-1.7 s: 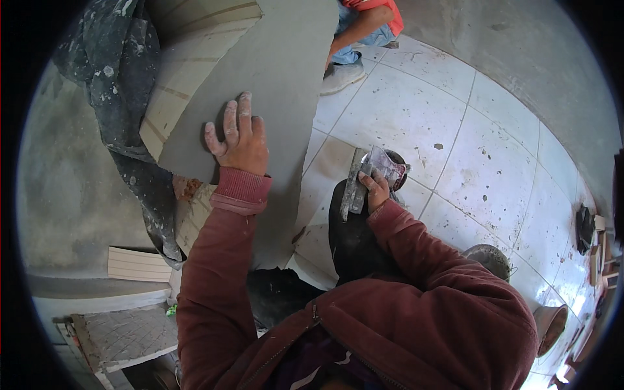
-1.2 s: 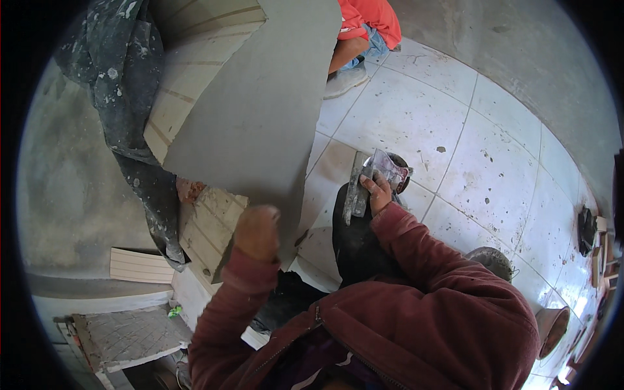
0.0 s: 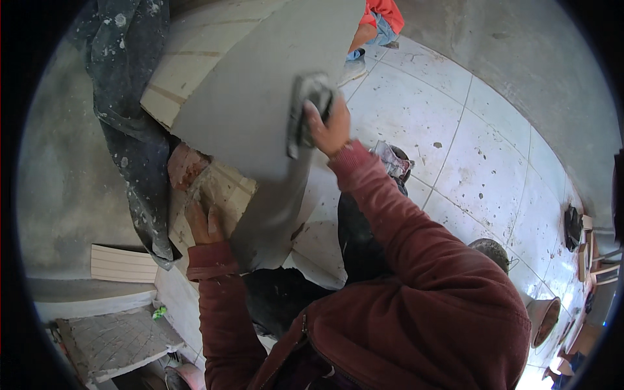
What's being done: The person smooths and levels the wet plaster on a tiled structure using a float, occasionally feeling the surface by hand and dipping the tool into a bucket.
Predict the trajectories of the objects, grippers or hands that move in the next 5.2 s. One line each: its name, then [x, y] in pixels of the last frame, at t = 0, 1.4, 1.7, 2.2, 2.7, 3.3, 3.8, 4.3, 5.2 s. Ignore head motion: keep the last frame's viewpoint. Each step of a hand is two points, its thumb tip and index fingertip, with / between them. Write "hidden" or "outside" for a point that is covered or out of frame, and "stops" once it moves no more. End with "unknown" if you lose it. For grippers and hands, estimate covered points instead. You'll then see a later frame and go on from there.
grey rectangular plastering float: [307, 112] [313, 63] [315, 68] [300, 142] [287, 130] [309, 154] [318, 127] [303, 151] [337, 64]
right hand: [302, 111]/[319, 94] [309, 61]/[331, 48] [315, 57]/[334, 50] [302, 141]/[316, 125] [292, 131]/[313, 114] [314, 143]/[325, 132] [321, 116]/[328, 115] [306, 143]/[320, 125] [343, 52]/[355, 49]

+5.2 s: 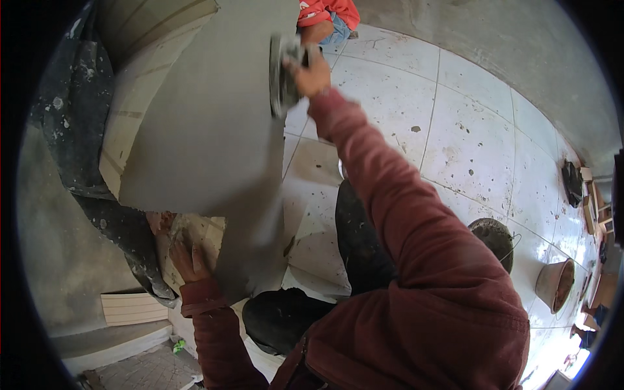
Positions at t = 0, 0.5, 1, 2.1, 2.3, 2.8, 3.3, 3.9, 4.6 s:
grey rectangular plastering float: [284, 74] [281, 90] [283, 116] [257, 204] [281, 195] [270, 220] [275, 192] [265, 213] [240, 205]
right hand: [287, 60]/[299, 53] [275, 97]/[288, 78] [281, 108]/[292, 97] [260, 207]/[272, 190] [278, 192]/[287, 181] [271, 216]/[279, 194] [275, 178]/[283, 170] [266, 211]/[276, 191] [244, 212]/[253, 187]

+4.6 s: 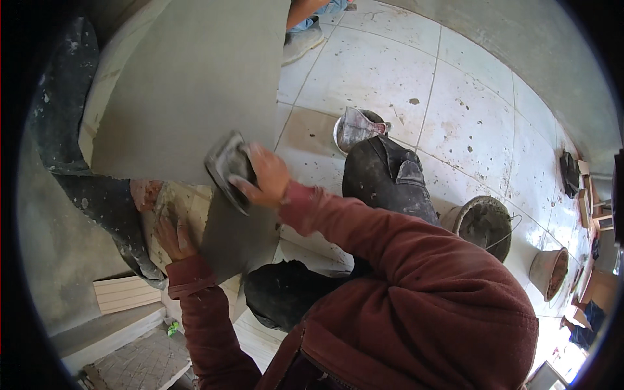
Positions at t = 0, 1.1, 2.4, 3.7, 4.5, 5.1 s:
grey rectangular plastering float: [232, 170] [282, 104] [289, 97] [284, 34] outside [295, 30]
left hand: [179, 225]/[168, 215] [184, 218]/[173, 207] [178, 218]/[166, 202] [177, 228]/[160, 218] [176, 226]/[161, 216] [179, 223]/[161, 210]
right hand: [236, 177]/[247, 150] [285, 100]/[292, 90] [290, 80]/[285, 80] [289, 21]/[285, 17] outside [293, 9]/[292, 10]

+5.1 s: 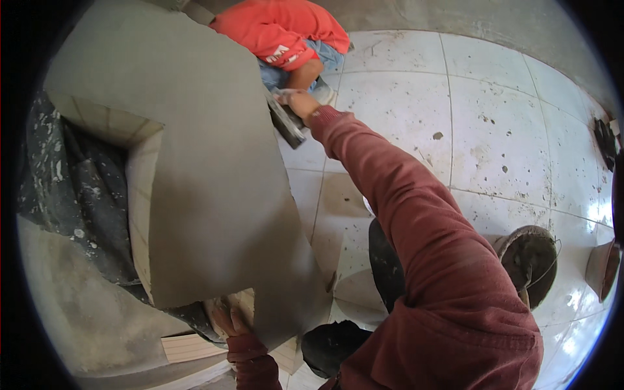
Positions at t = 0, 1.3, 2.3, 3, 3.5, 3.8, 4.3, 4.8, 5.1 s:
grey rectangular plastering float: [285, 119] [268, 59] [228, 29] [272, 44] [197, 112] [254, 88] [226, 91] [208, 97] [177, 103]
right hand: [274, 100]/[274, 98] [267, 47]/[257, 43] [218, 12]/[213, 11] [265, 28]/[269, 22] [205, 111]/[221, 75] [249, 74]/[267, 57] [227, 89]/[241, 64] [209, 102]/[224, 64] [192, 89]/[204, 57]

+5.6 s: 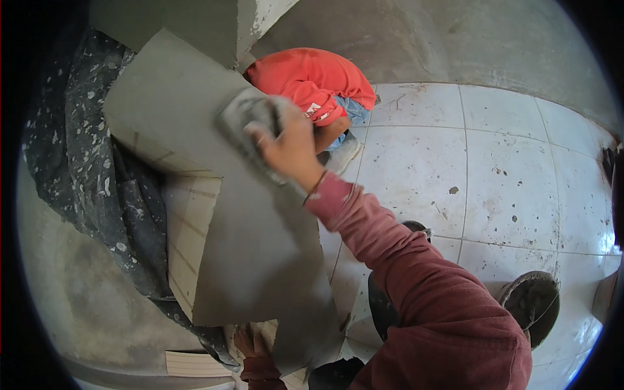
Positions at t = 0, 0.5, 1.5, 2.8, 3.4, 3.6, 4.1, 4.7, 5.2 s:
grey rectangular plastering float: [255, 129] [261, 109] [283, 86] [255, 106] [219, 130] [232, 109] [282, 89] [302, 95] [317, 132]
right hand: [247, 136]/[259, 107] [260, 103]/[275, 81] [273, 70]/[274, 63] [255, 98]/[270, 77] [219, 131]/[229, 98] [234, 106]/[250, 78] [272, 70]/[278, 66] [294, 82]/[294, 83] [316, 117]/[322, 108]

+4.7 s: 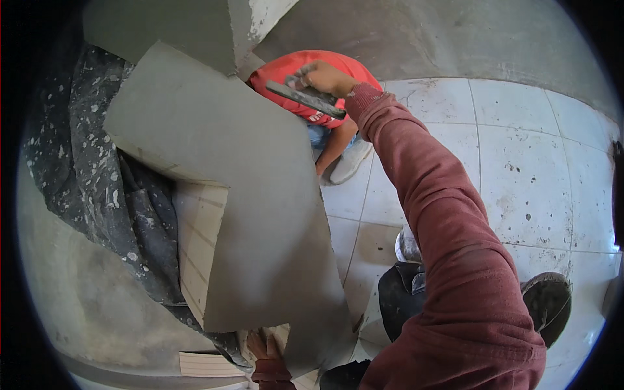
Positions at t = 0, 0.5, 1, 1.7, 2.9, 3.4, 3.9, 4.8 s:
grey rectangular plastering float: [304, 97] [322, 134] [310, 148] [262, 144] [415, 235] [356, 207] [308, 248] [329, 189]
left hand: [272, 339]/[253, 331] [268, 336]/[251, 328] [271, 337]/[254, 328] [273, 335]/[258, 326] [281, 328]/[260, 321] [303, 337]/[263, 318] [294, 350]/[259, 323] [288, 352]/[254, 322]
right hand: [295, 84]/[296, 84] [320, 118]/[327, 108] [303, 139]/[319, 119] [254, 146]/[268, 116] [428, 224]/[414, 212] [360, 192]/[358, 189] [318, 254]/[315, 232] [334, 179]/[329, 172]

